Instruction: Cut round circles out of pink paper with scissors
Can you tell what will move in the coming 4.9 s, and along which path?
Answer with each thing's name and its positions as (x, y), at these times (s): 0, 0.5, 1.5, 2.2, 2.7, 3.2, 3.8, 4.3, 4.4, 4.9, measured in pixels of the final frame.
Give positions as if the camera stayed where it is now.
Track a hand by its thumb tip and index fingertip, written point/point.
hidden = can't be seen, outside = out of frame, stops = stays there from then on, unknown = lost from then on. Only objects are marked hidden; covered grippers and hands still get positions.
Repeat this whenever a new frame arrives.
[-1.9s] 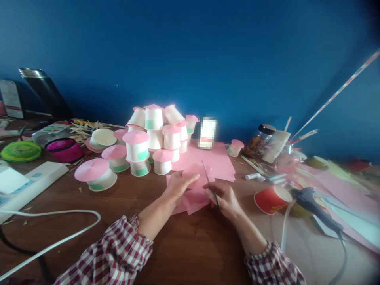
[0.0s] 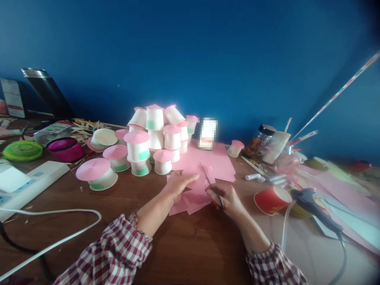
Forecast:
scissors: (211, 185) (225, 176) (222, 177) (218, 174) (217, 176) (215, 177) (215, 183) (216, 184) (215, 182) (216, 179)
pink paper circle: (194, 174) (193, 174) (201, 162) (199, 166) (202, 168) (205, 170) (207, 172) (209, 174) (206, 171) (199, 164)
left hand: (199, 174)/(197, 174) (197, 172)/(194, 168) (203, 163)/(198, 164) (201, 166)/(197, 167) (204, 168)/(202, 170) (207, 172)/(205, 173) unknown
right hand: (207, 191)/(206, 195) (219, 177)/(216, 177) (217, 179)/(219, 167) (217, 179)/(217, 180) (215, 179)/(215, 173) (214, 180)/(214, 174) (215, 182)/(213, 174) (214, 182)/(213, 175) stops

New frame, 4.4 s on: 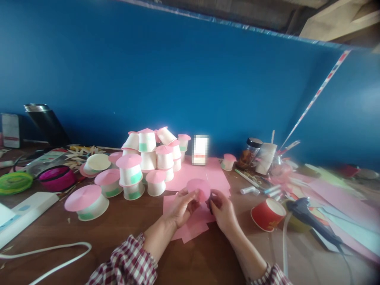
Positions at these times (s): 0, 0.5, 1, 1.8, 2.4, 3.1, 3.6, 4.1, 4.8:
pink paper circle: (198, 190) (191, 183) (191, 185) stops
left hand: (199, 190)/(198, 191) (192, 183)/(190, 185) (193, 185)/(191, 186) (195, 186)/(195, 187) stops
right hand: (208, 199)/(208, 192) (205, 198)/(206, 191) (201, 203)/(200, 196) (203, 204)/(199, 198) stops

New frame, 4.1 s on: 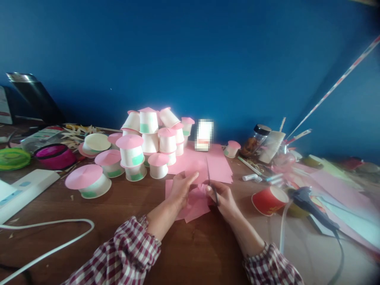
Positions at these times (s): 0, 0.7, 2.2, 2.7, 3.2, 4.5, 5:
right hand: (205, 187)/(203, 184) (205, 188)/(203, 184) (205, 188)/(203, 185) (206, 188)/(203, 184) (206, 188)/(203, 186) (206, 187)/(203, 188) (206, 187)/(205, 191)

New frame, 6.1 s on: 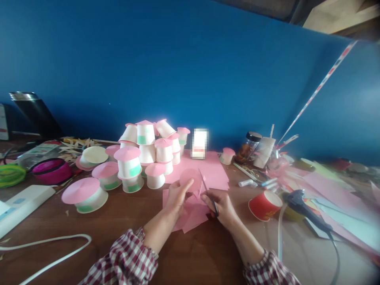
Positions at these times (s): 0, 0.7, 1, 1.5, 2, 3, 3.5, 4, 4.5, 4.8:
scissors: (207, 192) (207, 192) (207, 193) (207, 193) (220, 185) hidden (221, 185) stops
pink paper circle: (191, 180) (190, 180) (190, 179) (189, 179) (189, 179) (145, 213) (139, 206) (124, 207) stops
left hand: (194, 179)/(190, 181) (192, 178)/(190, 180) (192, 177)/(189, 180) (191, 176)/(190, 179) (189, 178)/(189, 180) (139, 215)/(137, 198) (153, 217)/(148, 210) (157, 217)/(157, 208) (176, 201)/(175, 195) (176, 202)/(178, 192)
right hand: (202, 196)/(202, 201) (202, 196)/(204, 203) (202, 197)/(203, 203) (202, 196)/(205, 204) (211, 186)/(212, 183) unknown

